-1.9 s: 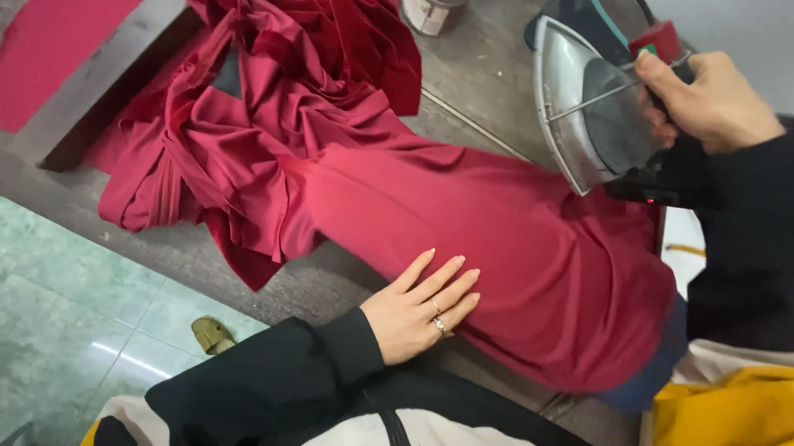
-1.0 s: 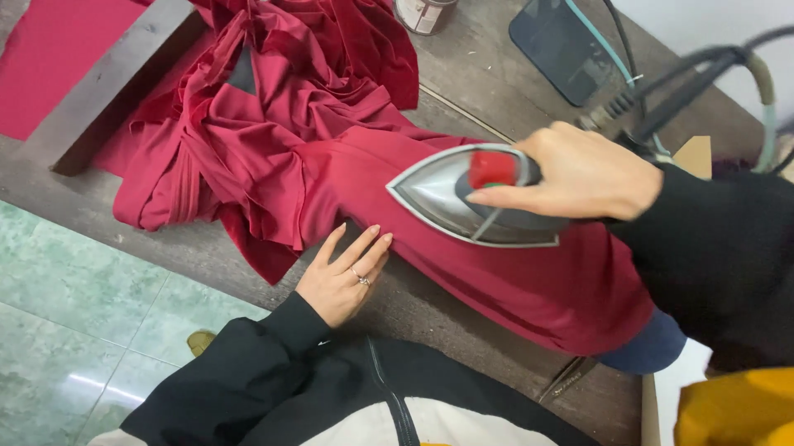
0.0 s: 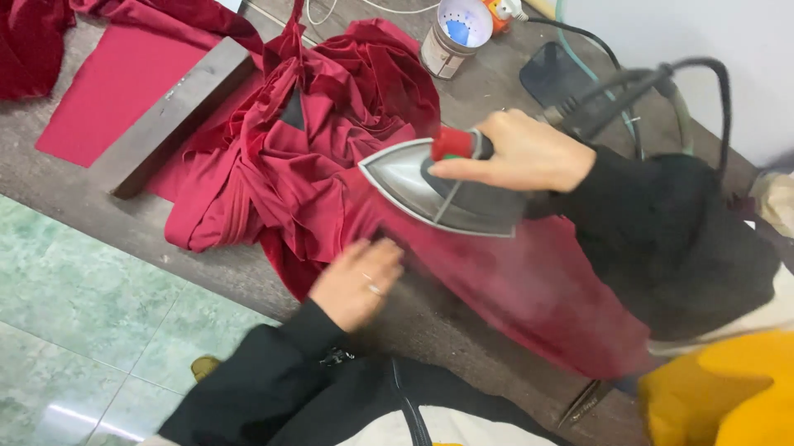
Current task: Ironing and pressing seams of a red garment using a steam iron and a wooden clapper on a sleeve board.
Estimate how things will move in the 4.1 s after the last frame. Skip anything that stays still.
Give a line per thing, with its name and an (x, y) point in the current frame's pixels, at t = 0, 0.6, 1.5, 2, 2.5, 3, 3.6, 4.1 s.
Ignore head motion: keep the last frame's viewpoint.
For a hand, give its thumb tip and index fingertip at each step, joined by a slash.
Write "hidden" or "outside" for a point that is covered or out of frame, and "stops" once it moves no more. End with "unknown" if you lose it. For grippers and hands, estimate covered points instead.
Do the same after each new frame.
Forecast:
steam iron: (447, 183) (620, 274) (551, 106) stops
dark wooden clapper block: (174, 118) (177, 110) (286, 126) (470, 229) (273, 147) (146, 131) (129, 145) (129, 145)
red garment: (360, 192) (360, 192) (360, 192) (360, 192) (360, 192) (360, 192) (380, 190) (401, 191)
left hand: (385, 281)/(396, 258) (187, 128)/(165, 109) (285, 170)/(274, 116) (459, 256)/(487, 217) (273, 178)/(272, 133) (154, 154)/(120, 114) (432, 276)/(425, 257) (387, 271)/(417, 253)
right hand: (437, 172)/(493, 177) (640, 242)/(646, 267) (560, 70)/(592, 72) (629, 204)/(622, 199) (584, 298)/(580, 285) (474, 308)/(461, 313) (653, 270)/(623, 243) (770, 272)/(736, 221)

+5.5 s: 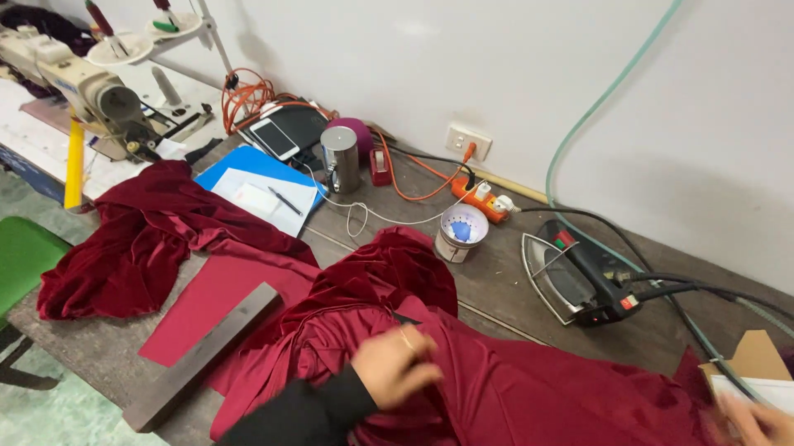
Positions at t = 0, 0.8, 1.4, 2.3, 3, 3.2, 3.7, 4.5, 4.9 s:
red garment: (434, 365) (414, 346) stops
round magenta pressing ham: (354, 136) (354, 136) (366, 157) (445, 133) (422, 414) outside outside outside outside
left hand: (439, 377)/(432, 355) (327, 284)/(314, 289) (336, 316)/(323, 320) (314, 274)/(310, 280) (378, 394)/(398, 363) (378, 423)/(405, 415) outside (371, 445)/outside outside
right hand: (691, 366)/(696, 404) (348, 136)/(336, 108) (345, 160)/(327, 121) (394, 122)/(410, 84) outside/(489, 353) outside/(492, 418) outside outside outside

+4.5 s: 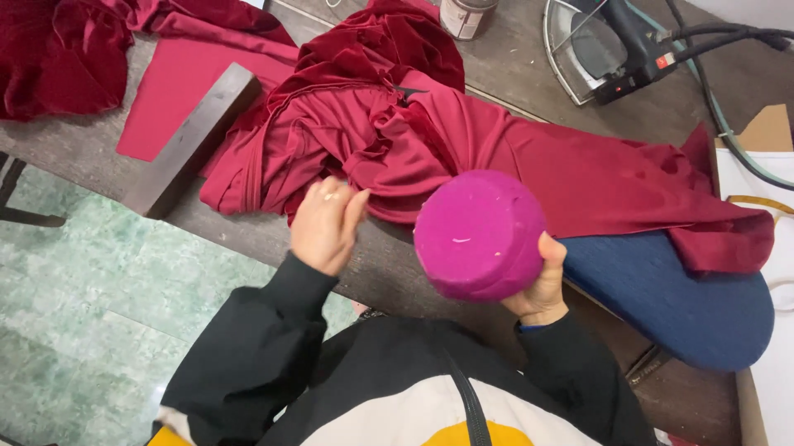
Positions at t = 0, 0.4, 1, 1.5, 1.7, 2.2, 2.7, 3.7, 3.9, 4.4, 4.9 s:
red garment: (416, 149) (416, 149) (416, 149) (416, 149) (416, 149) (416, 149) (416, 149) (418, 154) (422, 128) (448, 142) (444, 167)
round magenta pressing ham: (480, 235) (470, 222) (483, 225) (485, 225) (480, 223) (485, 220) (431, 217) (568, 307) (526, 273) hidden hidden
left hand: (378, 202)/(363, 213) (418, 254)/(419, 245) (454, 226)/(451, 212) (187, 173)/(170, 167) (166, 208)/(182, 193) (346, 181)/(349, 183) (422, 262)/(385, 177) (475, 192)/(493, 184) (500, 137)/(510, 120) (574, 186)/(595, 167) (552, 213)/(564, 215)
right hand: (546, 223)/(501, 207) (535, 199)/(493, 195) (543, 208)/(506, 203) (546, 223)/(504, 199) (540, 218)/(499, 195) (545, 217)/(503, 191) (514, 244)/(492, 193) (637, 316)/(610, 292) (583, 267)/(551, 250) (590, 144)/(546, 149) (679, 205)/(676, 198)

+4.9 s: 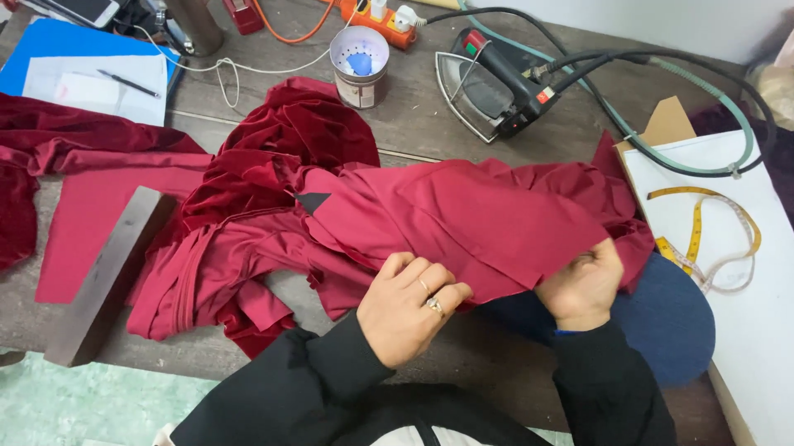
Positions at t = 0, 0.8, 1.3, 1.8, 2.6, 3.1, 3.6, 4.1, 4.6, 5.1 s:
left hand: (453, 287)/(465, 286) (330, 243)/(354, 205) (318, 226)/(341, 207) (308, 228)/(330, 210) (364, 162)/(363, 165) (372, 172)/(373, 156) (383, 285)/(383, 277) (413, 279)/(420, 276) (435, 297)/(428, 289) (446, 236)/(432, 170)
right hand: (586, 233)/(579, 230) (602, 230)/(590, 258) (497, 168)/(485, 160) (521, 226)/(520, 211) (489, 173)/(472, 161) (512, 180)/(498, 155) (489, 175)/(475, 167) (493, 255)/(498, 244) (501, 275)/(506, 271) (447, 212)/(453, 159)

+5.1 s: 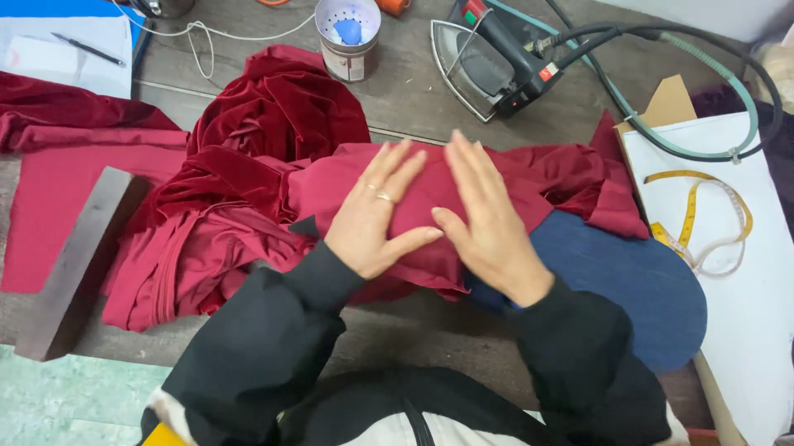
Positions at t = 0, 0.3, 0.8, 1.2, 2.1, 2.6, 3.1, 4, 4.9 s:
steam iron: (490, 59) (490, 59) (490, 59) (490, 59) (499, 65) (575, 177) (487, 210) (496, 215) (449, 179)
red garment: (366, 211) (371, 217) (374, 219) (375, 220) (356, 198) (357, 216) (347, 220) (341, 224) (336, 227)
left hand: (439, 232)/(425, 160) (380, 171)/(397, 146) (387, 164)/(381, 169) (383, 169)/(378, 175) (399, 199)/(399, 152) (332, 187)/(327, 188) (326, 188)/(323, 187) (304, 194)/(309, 182) (349, 218)/(348, 186)
right hand: (441, 206)/(448, 149) (439, 229)/(467, 158) (466, 191)/(461, 134) (522, 124)/(515, 90) (492, 23)/(510, 46) (589, 138)/(597, 156) (477, 191)/(527, 200) (483, 168)/(582, 177) (391, 108)/(503, 117)

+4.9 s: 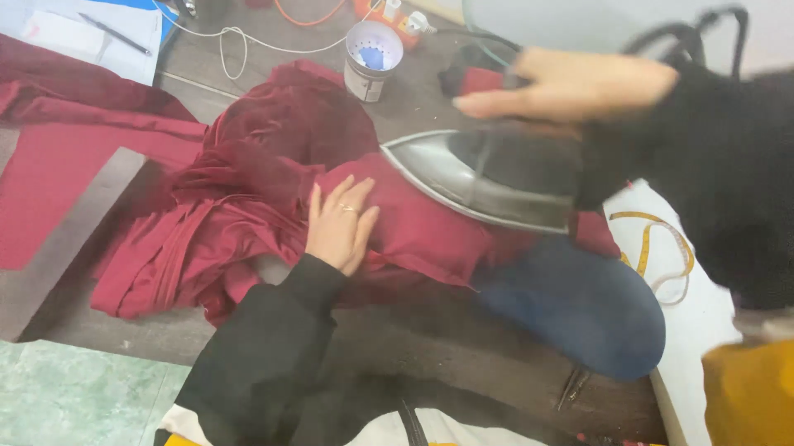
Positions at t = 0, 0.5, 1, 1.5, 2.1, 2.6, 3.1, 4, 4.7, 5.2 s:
steam iron: (494, 167) (488, 179) (551, 124) (483, 87) (503, 87) stops
dark wooden clapper block: (74, 244) (74, 244) (85, 238) (65, 252) (359, 148) (439, 176) (303, 168) (76, 196) (71, 207) (71, 207)
red garment: (360, 217) (368, 216) (368, 216) (368, 216) (368, 216) (368, 216) (368, 216) (368, 216) (379, 180) (343, 198)
round magenta pressing ham: hidden hidden hidden hidden hidden hidden hidden hidden (482, 205) (442, 212)
left hand: (372, 210)/(371, 183) (185, 210)/(173, 187) (103, 249)/(62, 222) (95, 263)/(46, 236) (365, 184)/(361, 116) (435, 212)/(453, 148) (316, 200)/(308, 140) (144, 196)/(121, 178) (469, 216)/(443, 175) (337, 151)/(359, 150)
right hand: (454, 105)/(542, 122) (457, 137)/(558, 144) (540, 84)/(580, 115) (471, 67)/(505, 87) (550, 145)/(540, 143) (594, 236)/(572, 236) (543, 269)/(524, 277) (499, 263)/(497, 232) (500, 145)/(481, 120) (440, 269)/(446, 155)

